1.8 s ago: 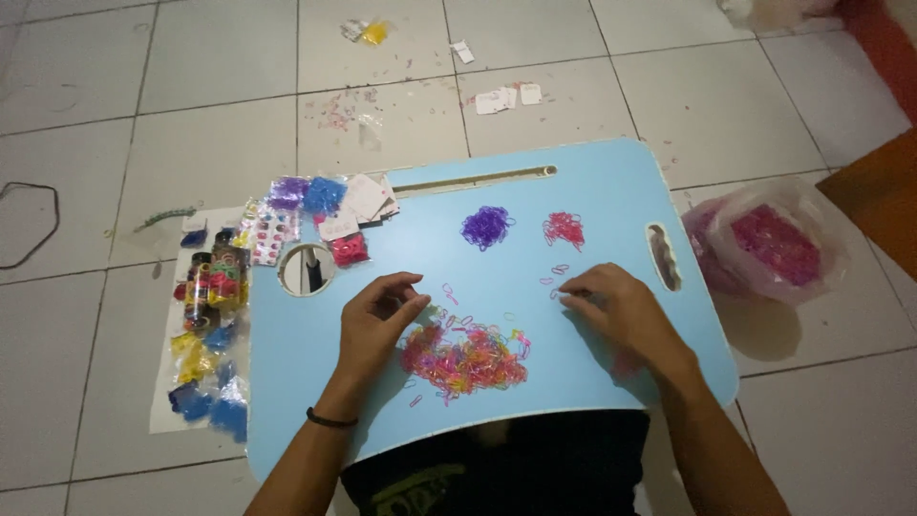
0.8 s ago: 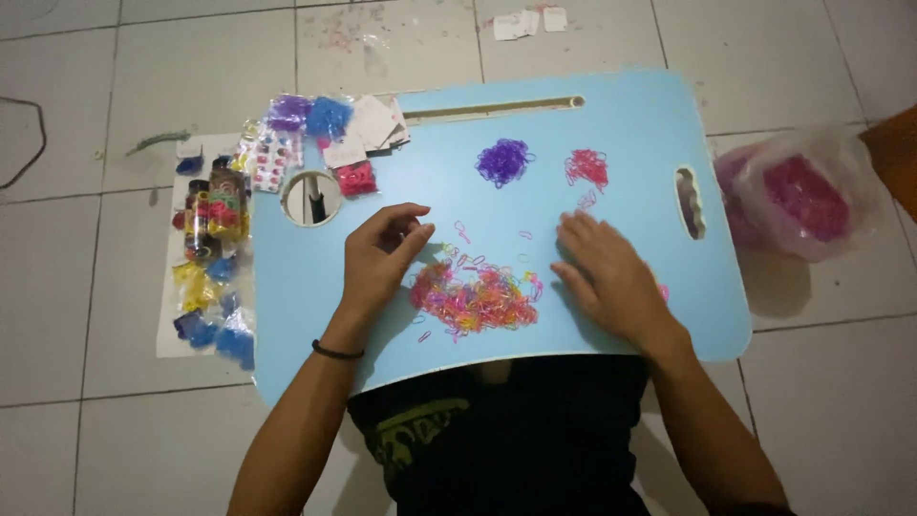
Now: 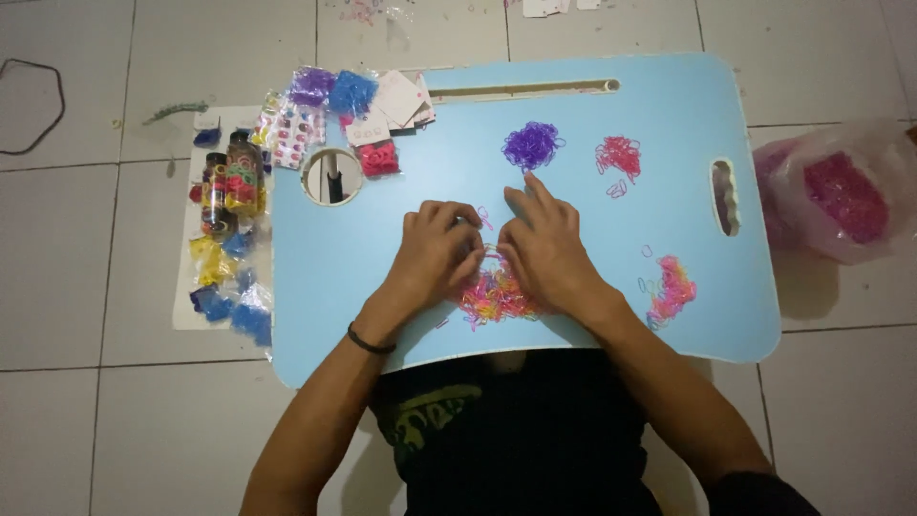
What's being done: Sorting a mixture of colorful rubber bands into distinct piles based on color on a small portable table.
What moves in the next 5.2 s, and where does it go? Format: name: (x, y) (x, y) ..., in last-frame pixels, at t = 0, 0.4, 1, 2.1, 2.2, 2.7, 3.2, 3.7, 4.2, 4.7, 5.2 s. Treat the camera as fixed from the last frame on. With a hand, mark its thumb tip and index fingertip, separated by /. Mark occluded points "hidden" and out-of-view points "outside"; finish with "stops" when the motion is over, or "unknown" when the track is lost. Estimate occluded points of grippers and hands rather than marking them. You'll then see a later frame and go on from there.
left hand: (476, 256)/(475, 246) (476, 246)/(477, 232) (482, 246)/(475, 231) (453, 225)/(438, 233) (462, 234)/(449, 234) (461, 262)/(454, 251) (471, 251)/(467, 240) (458, 230)/(456, 220) (476, 262)/(470, 249) (476, 249)/(475, 239) (479, 244)/(466, 231)
right hand: (501, 249)/(504, 237) (508, 239)/(510, 229) (505, 236)/(506, 225) (549, 242)/(549, 229) (525, 256)/(525, 244) (492, 259)/(496, 249) (503, 241)/(506, 233) (495, 241)/(487, 227) (504, 237)/(502, 221) (502, 238)/(499, 230) (493, 245)/(487, 238)

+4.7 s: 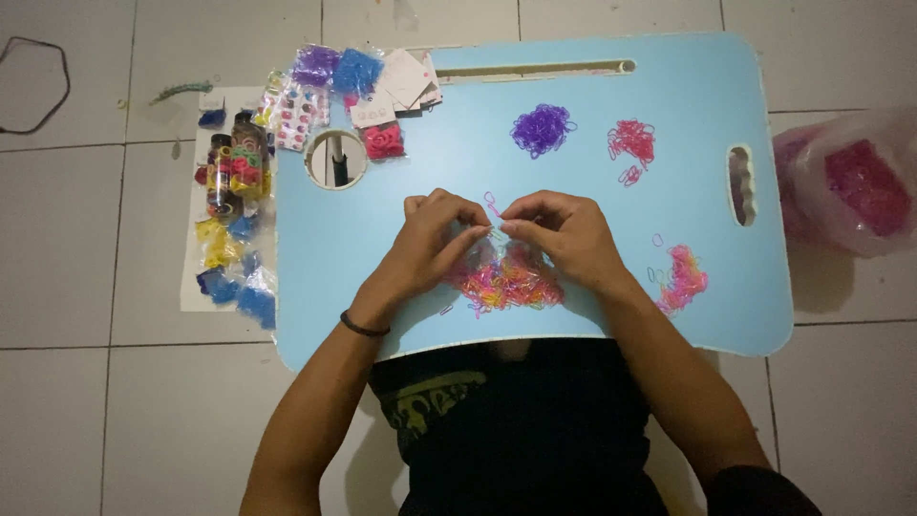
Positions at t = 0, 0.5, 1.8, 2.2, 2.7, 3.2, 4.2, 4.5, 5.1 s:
pile of mixed-color rubber bands: (506, 282) (506, 282) (506, 282) (506, 282) (506, 282) (506, 282) (480, 263) (489, 262) (483, 255)
red rubber band: (497, 225) (489, 227) (493, 222) (486, 223) (640, 154) (631, 149) hidden hidden hidden
left hand: (482, 236)/(481, 226) (485, 231)/(472, 218) (482, 223)/(469, 209) (482, 224)/(470, 213) (482, 231)/(475, 225) (480, 224)/(469, 222) (467, 211)/(463, 205) (445, 216)/(440, 200) (449, 292)/(440, 286)
right hand: (509, 226)/(506, 218) (500, 232)/(494, 226) (505, 220)/(499, 218) (498, 223)/(495, 221) (646, 162)/(644, 149) (644, 154)/(633, 147) (500, 259)/(500, 229) (521, 260)/(530, 221) (521, 258)/(530, 213)

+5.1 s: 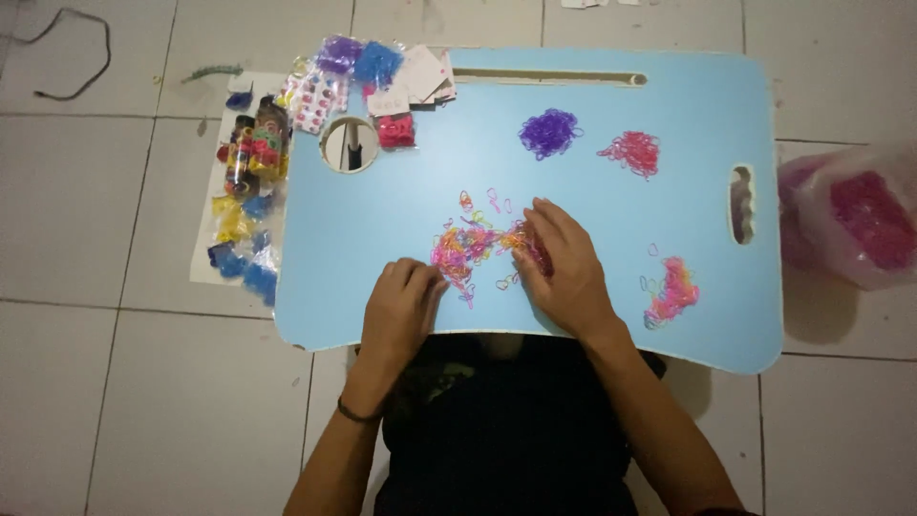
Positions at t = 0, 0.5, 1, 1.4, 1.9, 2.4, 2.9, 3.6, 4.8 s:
pile of mixed-color rubber bands: (480, 248) (498, 252) (512, 246) stops
left hand: (444, 281)/(435, 274) (453, 262)/(448, 225) (460, 274)/(439, 250) (456, 263)/(448, 254) (501, 276)/(501, 262) (506, 263)/(506, 261) (496, 255)/(497, 251) (498, 256)/(496, 247) (500, 258)/(495, 240)
right hand: (517, 254)/(529, 211) (519, 257)/(531, 214) (519, 256)/(530, 214) (517, 259)/(526, 218) (514, 278)/(509, 261) (521, 271)/(518, 253) (537, 256)/(531, 247) (630, 233)/(632, 208) (626, 229)/(622, 209)

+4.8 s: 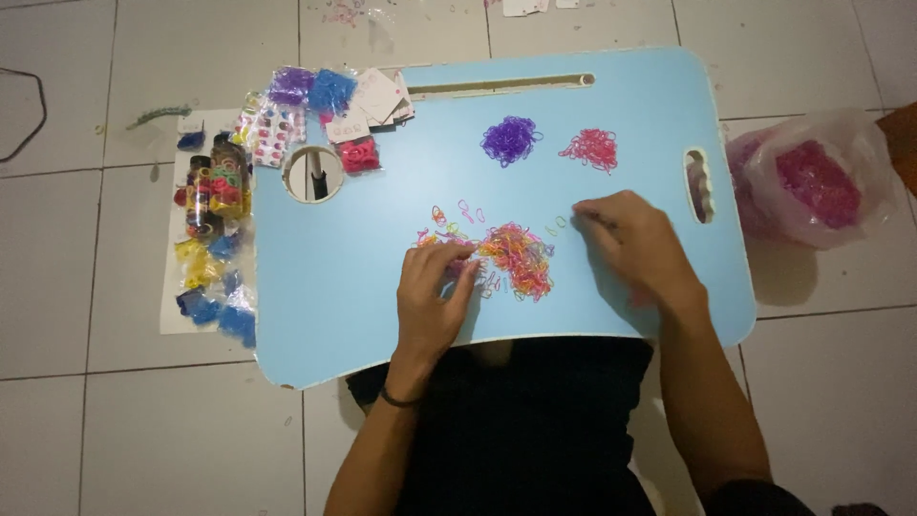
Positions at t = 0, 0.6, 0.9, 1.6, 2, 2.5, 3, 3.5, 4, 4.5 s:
red rubber band: hidden hidden hidden (478, 276) (481, 278) (493, 272) (570, 200) (584, 198) stops
left hand: (476, 264)/(469, 248) (463, 268)/(460, 251) (475, 280)/(466, 259) (473, 276)/(471, 265) (479, 283)/(477, 271) (475, 278)/(466, 253) (466, 273)/(461, 262) (467, 282)/(454, 267) (458, 281)/(445, 263) (452, 267)/(442, 255)
right hand: (592, 220)/(586, 201) (501, 264)/(491, 234) (503, 264)/(490, 236) (486, 286)/(483, 261) (486, 288)/(485, 269) (496, 278)/(493, 268) (572, 207)/(573, 198) (494, 289)/(502, 262) (478, 286)/(473, 276) (606, 196)/(604, 180)

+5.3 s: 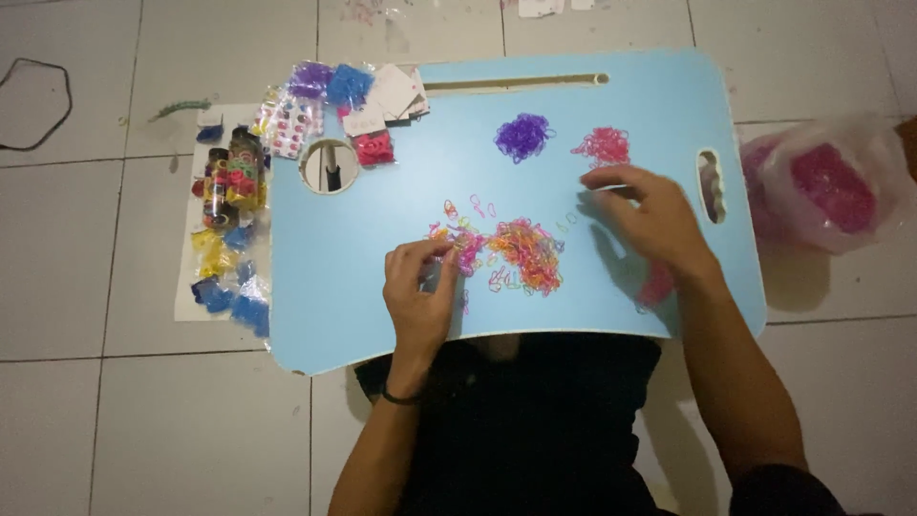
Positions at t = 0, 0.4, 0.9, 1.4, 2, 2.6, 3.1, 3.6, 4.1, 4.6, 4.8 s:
red rubber band: hidden hidden hidden hidden (503, 269) (502, 250) (527, 264) (614, 164) hidden hidden hidden
left hand: (453, 258)/(447, 246) (457, 257)/(450, 245) (499, 283)/(493, 269) (497, 282)/(494, 272) (502, 275)/(484, 248) (491, 255)/(481, 238) (519, 267)/(508, 224) (460, 248)/(453, 226) (457, 266)/(452, 247) (459, 272)/(457, 257) (473, 284)/(472, 269)
right hand: (600, 199)/(587, 182) (505, 310)/(518, 229) (503, 294)/(507, 229) (520, 285)/(515, 264) (514, 284)/(509, 267) (522, 271)/(509, 247) (542, 274)/(528, 252) (618, 167)/(617, 159) (584, 233)/(577, 202) (566, 270)/(569, 207) (522, 300)/(532, 219)

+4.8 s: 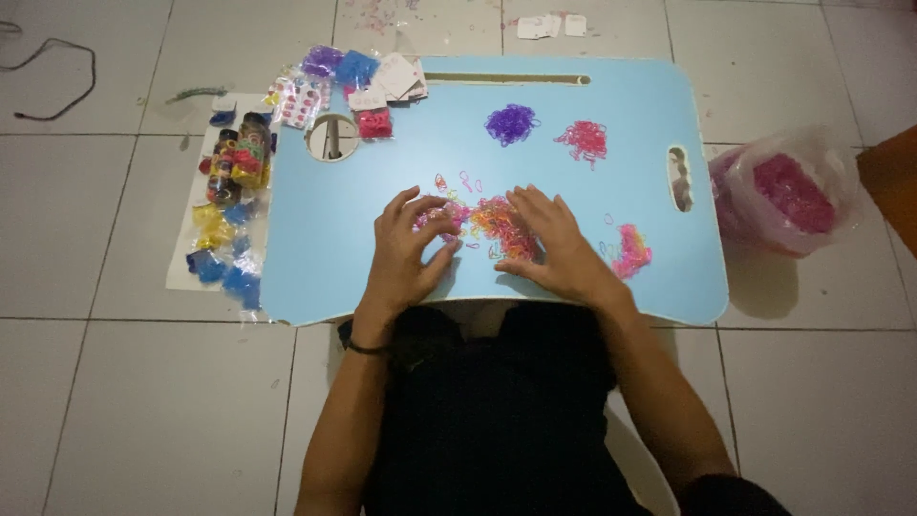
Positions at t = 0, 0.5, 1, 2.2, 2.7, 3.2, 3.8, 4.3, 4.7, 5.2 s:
left hand: (455, 249)/(454, 234) (480, 256)/(477, 236) (486, 255)/(492, 241) (475, 251)/(479, 239) (474, 244)/(473, 230) (467, 238)/(468, 219) (465, 239)/(466, 220) (483, 240)/(482, 221) (513, 248)/(511, 223) (492, 238)/(485, 224)
right hand: (499, 270)/(512, 195) (496, 262)/(516, 198) (502, 261)/(522, 198) (503, 259)/(524, 195) (506, 256)/(527, 195) (504, 258)/(525, 191) (505, 258)/(526, 194) (516, 252)/(526, 217) (524, 255)/(522, 237) (552, 222)/(555, 220)

